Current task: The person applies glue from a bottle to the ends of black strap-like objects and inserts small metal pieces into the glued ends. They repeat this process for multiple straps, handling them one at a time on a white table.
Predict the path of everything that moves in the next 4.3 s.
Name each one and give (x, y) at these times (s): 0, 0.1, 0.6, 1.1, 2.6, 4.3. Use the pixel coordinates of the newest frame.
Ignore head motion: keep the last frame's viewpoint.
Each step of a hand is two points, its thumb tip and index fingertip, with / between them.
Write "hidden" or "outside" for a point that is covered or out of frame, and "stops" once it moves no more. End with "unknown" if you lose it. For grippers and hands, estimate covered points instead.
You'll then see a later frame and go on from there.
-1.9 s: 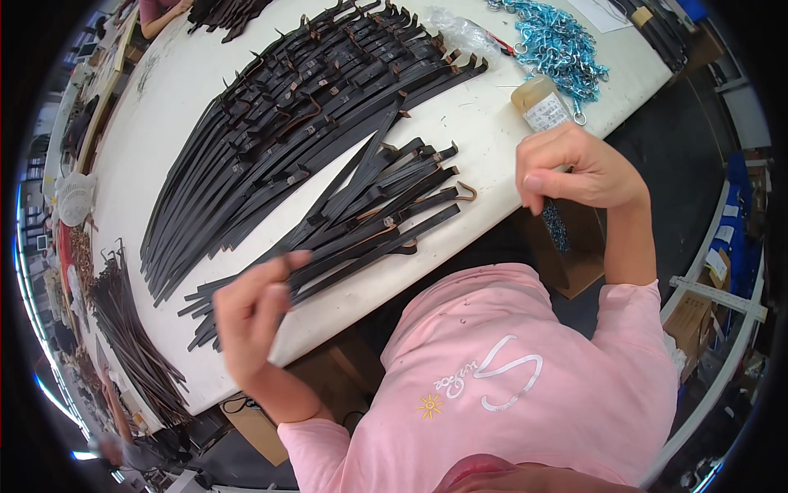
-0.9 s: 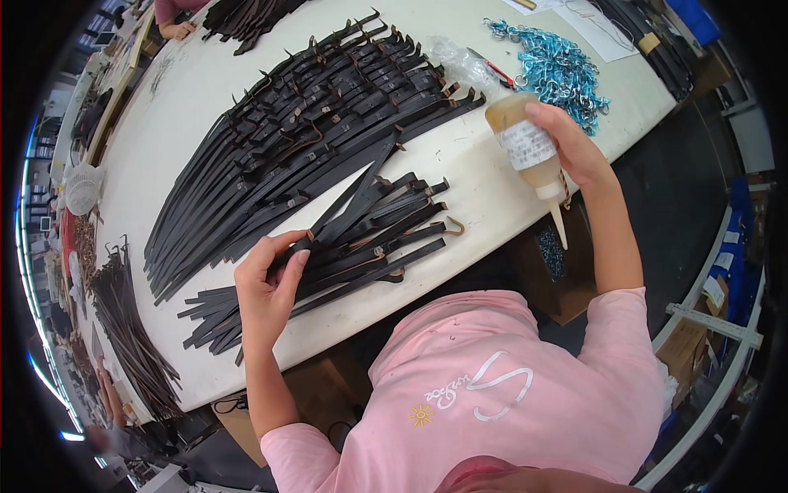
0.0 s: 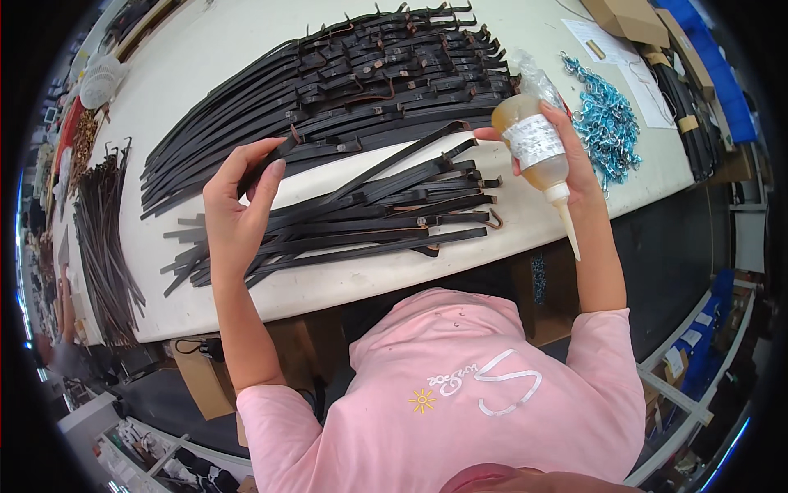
glue squeeze bottle with white label: (534, 143) (547, 133) (631, 103) (623, 152) (681, 184) (635, 107)
black strap with hooked end: (250, 185) (233, 191) (281, 183) (291, 207) stops
left hand: (277, 164)/(276, 141) (266, 170)/(265, 144) (320, 166)/(325, 146) (451, 333)/(479, 310) (481, 289)/(487, 264) (421, 372)/(430, 362)
right hand: (547, 98)/(502, 107) (563, 94)/(518, 100) (673, 93)/(618, 61) (675, 122)/(636, 91) (717, 166)/(699, 138) (668, 107)/(648, 89)

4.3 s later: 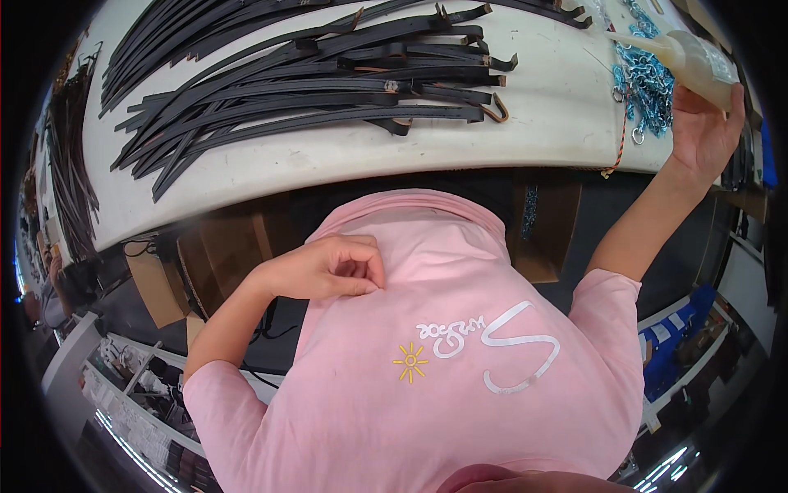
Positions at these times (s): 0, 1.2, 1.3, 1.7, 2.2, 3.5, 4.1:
glue squeeze bottle with white label: (699, 68) (736, 148) (737, 164) (696, 91) outside (681, 22) outside
crumpled clear plastic bag: (596, 17) (596, 17) (596, 17) (596, 17) (596, 17) outside outside
left hand: (371, 293)/(383, 281) (385, 126)/(417, 134) (422, 201)/(445, 188) (373, 259)/(407, 226) (237, 75)/(274, 48) outside outside

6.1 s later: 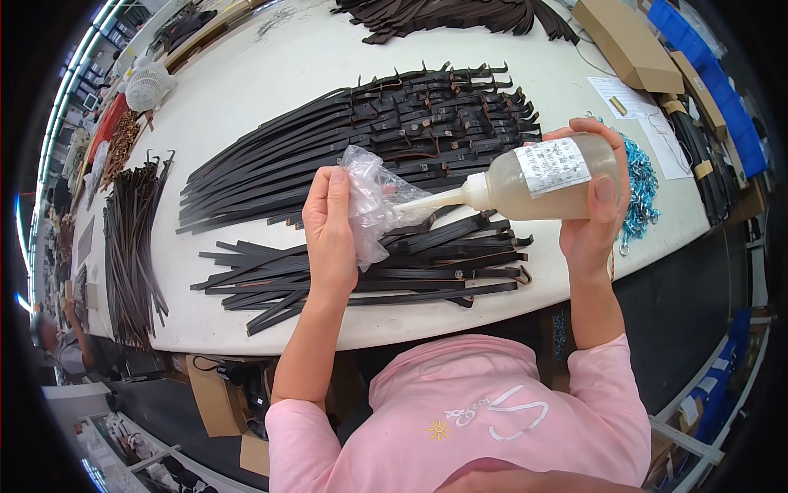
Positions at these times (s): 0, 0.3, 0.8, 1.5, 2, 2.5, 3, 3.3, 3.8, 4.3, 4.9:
glue squeeze bottle with white label: (549, 179) (524, 192) (519, 195) (524, 167) (551, 162) (560, 155) (601, 135) (575, 139) (558, 144) (499, 243) (524, 214)
crumpled clear plastic bag: (376, 203) (382, 194) (401, 194) (431, 248) (465, 273) (466, 293) (433, 200) (455, 191) (458, 207) (411, 259) (422, 311)
left hand: (337, 172)/(362, 175) (348, 167)/(374, 161) (386, 194)/(405, 153) (414, 232)/(408, 226) (461, 237)/(468, 263) (477, 260)/(470, 281) (419, 172)/(445, 186) (452, 173)/(467, 151) (464, 193)/(466, 199) (414, 257)/(410, 254) (447, 277)/(427, 309)
right hand: (599, 176)/(575, 119) (550, 201)/(553, 130) (548, 215)/(560, 131) (590, 150)/(551, 113) (616, 124)/(573, 105) (613, 115)/(575, 108) (656, 115)/(624, 105) (638, 120)/(611, 110) (610, 130)/(585, 114) (504, 274)/(490, 222) (522, 189)/(513, 193)

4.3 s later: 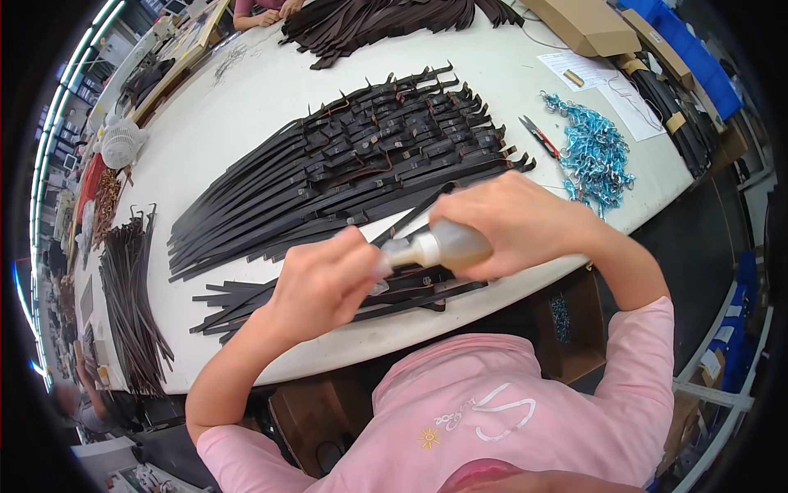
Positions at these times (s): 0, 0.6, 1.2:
glue squeeze bottle with white label: (458, 244) (472, 212) (474, 155)
crumpled clear plastic bag: (379, 274) (396, 323) (316, 176)
left hand: (374, 273)/(368, 271) (403, 288)/(392, 320) (292, 174)/(319, 167)
right hand: (469, 273)/(446, 225) (470, 187)/(453, 194) (467, 163)/(468, 122)

